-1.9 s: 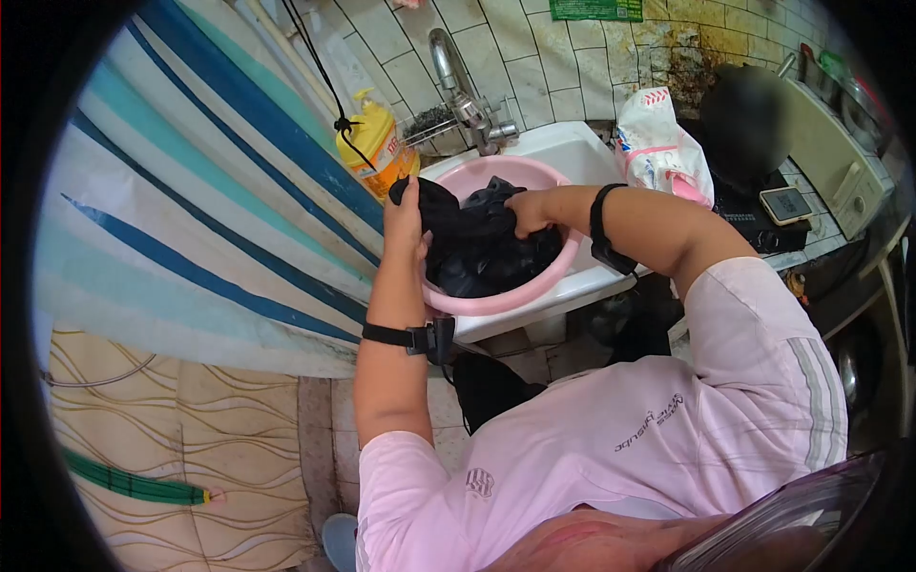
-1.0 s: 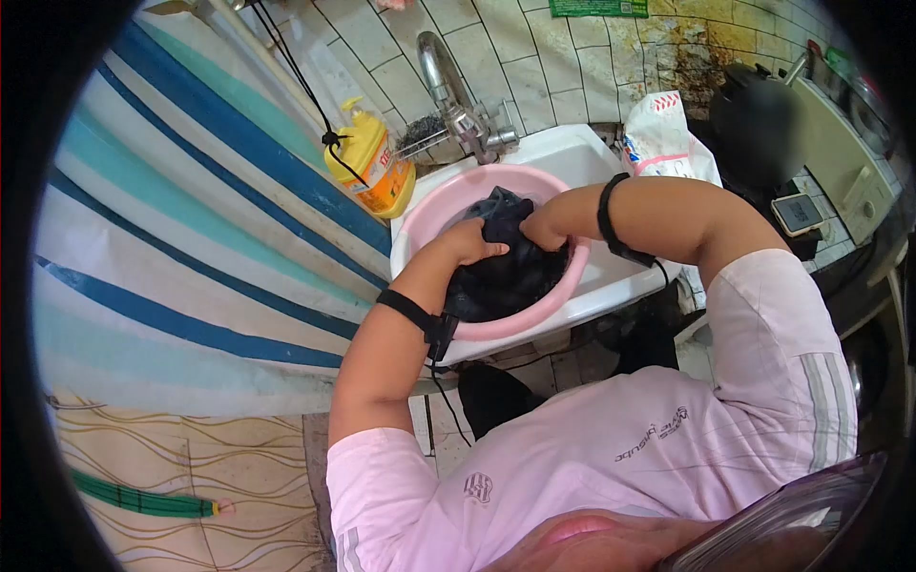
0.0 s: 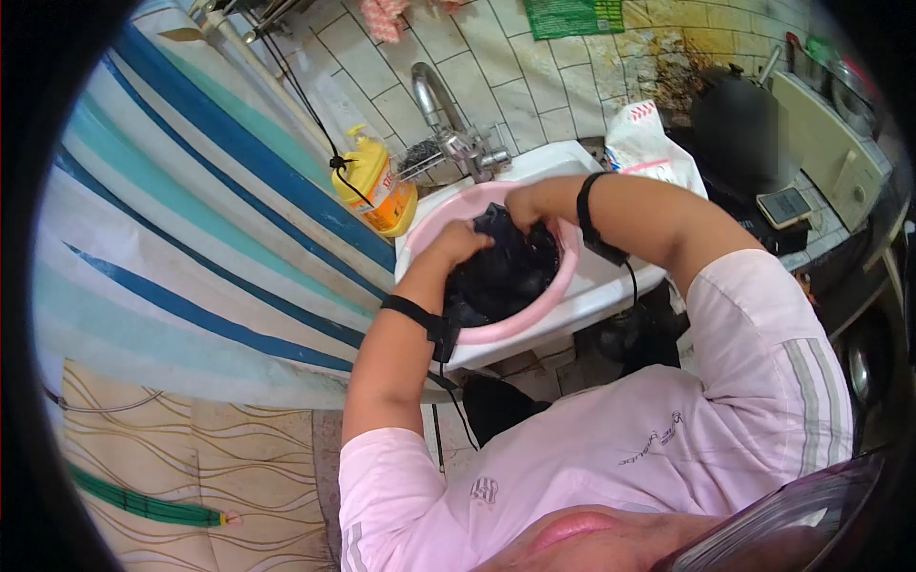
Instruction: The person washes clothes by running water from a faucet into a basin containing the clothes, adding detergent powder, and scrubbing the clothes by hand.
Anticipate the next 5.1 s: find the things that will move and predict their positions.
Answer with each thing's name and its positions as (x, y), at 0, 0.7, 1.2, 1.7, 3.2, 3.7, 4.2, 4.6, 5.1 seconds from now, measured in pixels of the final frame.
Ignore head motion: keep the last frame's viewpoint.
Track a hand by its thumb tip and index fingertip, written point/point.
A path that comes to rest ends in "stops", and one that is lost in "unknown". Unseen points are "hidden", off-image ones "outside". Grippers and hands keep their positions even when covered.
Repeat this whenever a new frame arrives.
black garment: (501, 266) (529, 241) (520, 242) (518, 244) (518, 242) (516, 244) (517, 238) (514, 242) (507, 249)
white and pink detergent bag: (647, 149) (647, 149) (655, 181) (654, 179) (646, 182) (624, 162) stops
left hand: (493, 240)/(478, 233) (503, 172)/(516, 175) (473, 172)/(504, 180) (463, 178)/(490, 183) (465, 183)/(476, 184) (476, 182)/(482, 185) (466, 187)/(483, 187) (447, 194)/(467, 191) (415, 197)/(434, 186)
right hand: (523, 229)/(526, 221) (504, 191)/(502, 174) (672, 186)/(666, 186) (710, 201)/(710, 207) (665, 188)/(664, 184) (547, 158)/(561, 165) (511, 188)/(506, 193) (516, 212)/(504, 210) (505, 230)/(510, 226)

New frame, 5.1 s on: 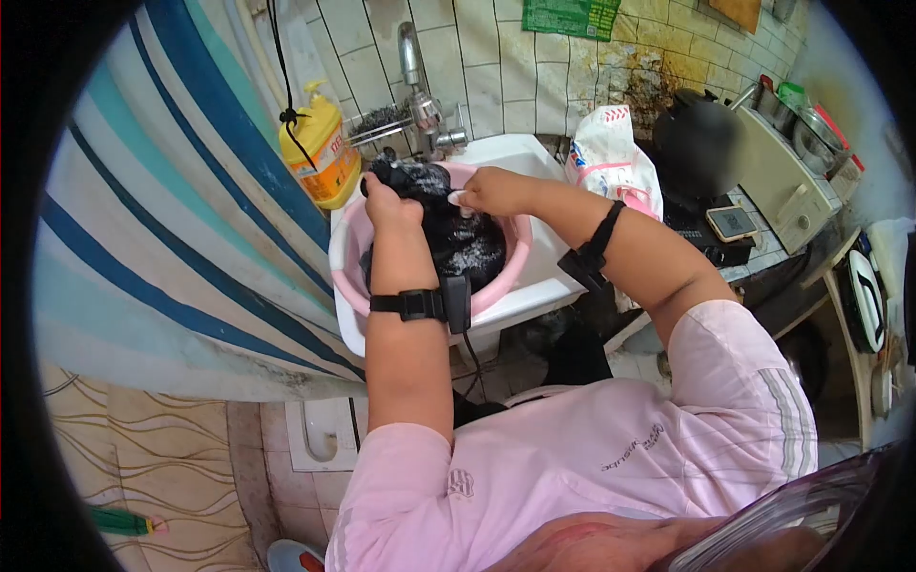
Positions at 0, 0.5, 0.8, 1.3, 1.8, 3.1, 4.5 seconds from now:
black garment: (455, 232) (465, 222) (475, 215) (484, 227) (474, 232) (464, 224) (476, 223)
left hand: (366, 164)/(388, 156) (415, 153)/(437, 152) (453, 151)/(441, 158) (457, 158)/(476, 166) (446, 208)/(447, 208) (442, 172)/(414, 163) (456, 158)/(473, 162)
right hand: (463, 209)/(467, 206) (458, 158)/(452, 168) (474, 168)/(466, 168) (471, 160)/(475, 164) (487, 180)/(471, 173) (454, 150)/(456, 153) (471, 154)/(480, 165)

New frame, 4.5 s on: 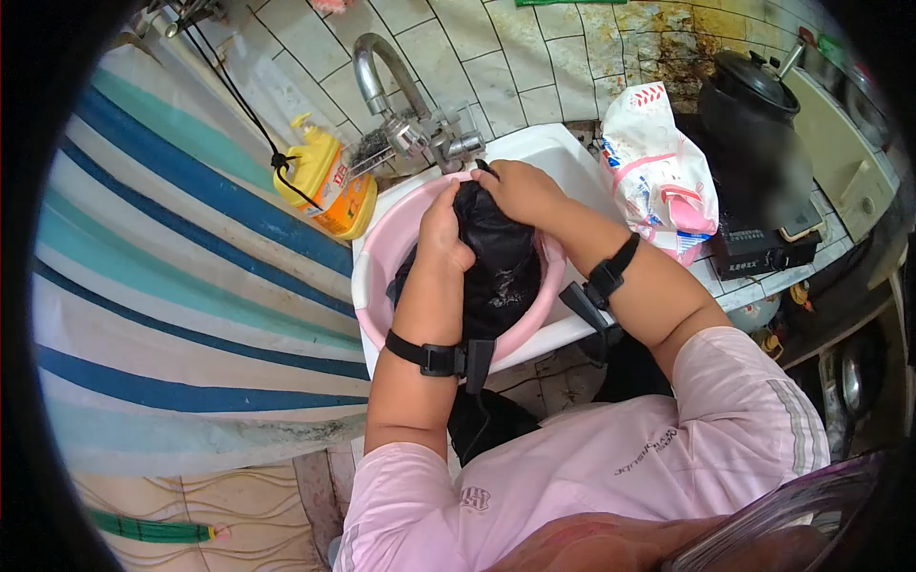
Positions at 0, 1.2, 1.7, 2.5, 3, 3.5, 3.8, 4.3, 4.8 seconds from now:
black garment: (495, 252) (512, 215) (488, 255) (476, 241) (481, 243) (478, 239) (485, 241) (486, 242) (478, 256)
left hand: (461, 179)/(483, 179) (526, 217)/(521, 207) (463, 176)/(465, 174) (418, 182)/(427, 179) (436, 178)/(449, 175) (427, 177)/(454, 174) (433, 181)/(446, 178) (429, 182)/(439, 179) (380, 185)/(384, 189)
right hand: (478, 172)/(494, 179) (516, 144)/(517, 136) (477, 199)/(466, 182) (456, 106)/(457, 104) (452, 92)/(464, 99) (466, 108)/(480, 110) (466, 110)/(477, 113) (470, 119)/(483, 120) (423, 225)/(438, 195)

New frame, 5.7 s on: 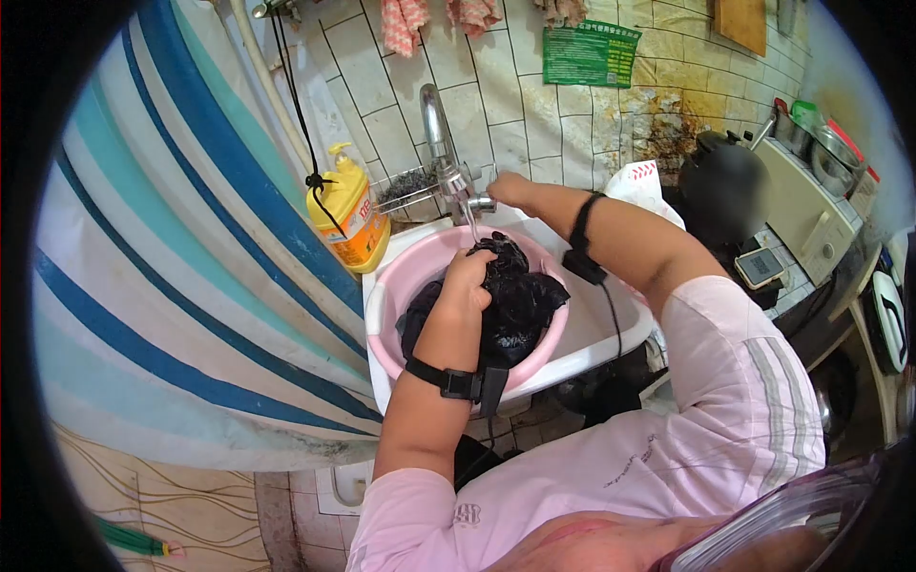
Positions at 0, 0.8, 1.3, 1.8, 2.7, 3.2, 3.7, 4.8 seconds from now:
black garment: (510, 295) (499, 298) (506, 287) (504, 287) (519, 303) (523, 305) (514, 269) (507, 271)
left hand: (491, 251)/(490, 243) (465, 230)/(473, 228) (485, 238)/(483, 228) (473, 228)/(477, 224) (481, 220)/(497, 219) (491, 222)/(506, 222) (469, 211)/(492, 204) (448, 212)/(471, 203)
right hand: (483, 197)/(490, 200) (546, 302)/(534, 283) (525, 232)/(512, 228) (515, 259)/(506, 243) (500, 248)/(503, 233) (499, 233)/(507, 236) (520, 220)/(508, 221) (512, 237)/(508, 229)

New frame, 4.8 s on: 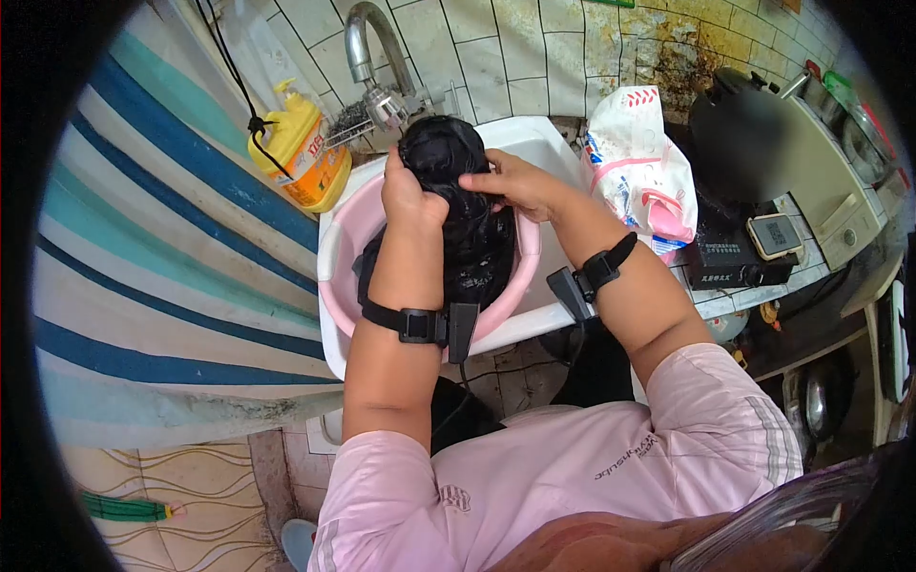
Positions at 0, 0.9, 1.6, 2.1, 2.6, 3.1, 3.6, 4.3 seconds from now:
black garment: (464, 209) (485, 227) (485, 222) (492, 223) (489, 212) (484, 206) (482, 212) (480, 234)
left hand: (395, 142)/(423, 129) (454, 133)/(472, 140) (462, 145)/(455, 144) (465, 153)/(486, 163) (469, 143)/(487, 148) (453, 147)/(452, 142) (452, 139)/(457, 138) (447, 145)/(453, 144)
right hand: (465, 169)/(468, 159) (471, 174)/(469, 148) (486, 157)/(485, 137) (481, 150)/(490, 154) (498, 137)/(502, 144) (507, 144)/(496, 132) (485, 154)/(474, 144) (465, 170)/(461, 144)

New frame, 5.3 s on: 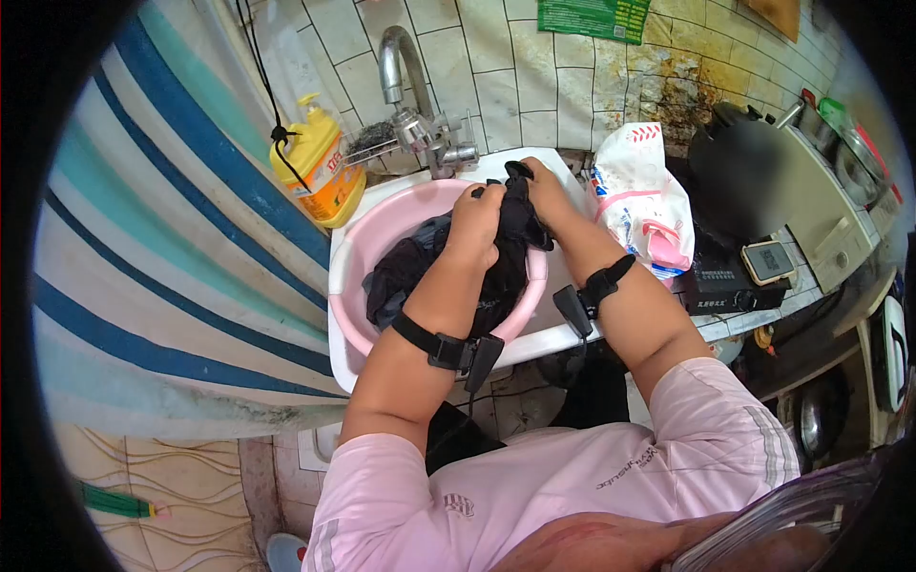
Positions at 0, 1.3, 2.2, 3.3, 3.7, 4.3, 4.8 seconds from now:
black garment: (510, 235) (497, 258) (504, 224) (461, 257) (468, 254) (461, 253) (500, 229)
left hand: (502, 184)/(506, 187) (467, 176)/(479, 174) (497, 171)/(497, 168) (452, 204)/(443, 197) (454, 209)/(442, 190) (448, 210)/(419, 199) (492, 178)/(493, 166)
right hand: (516, 175)/(515, 167) (476, 195)/(485, 187) (536, 152)/(522, 162) (505, 299)/(495, 292) (514, 299)/(503, 290) (507, 277)/(486, 283) (525, 159)/(517, 137)

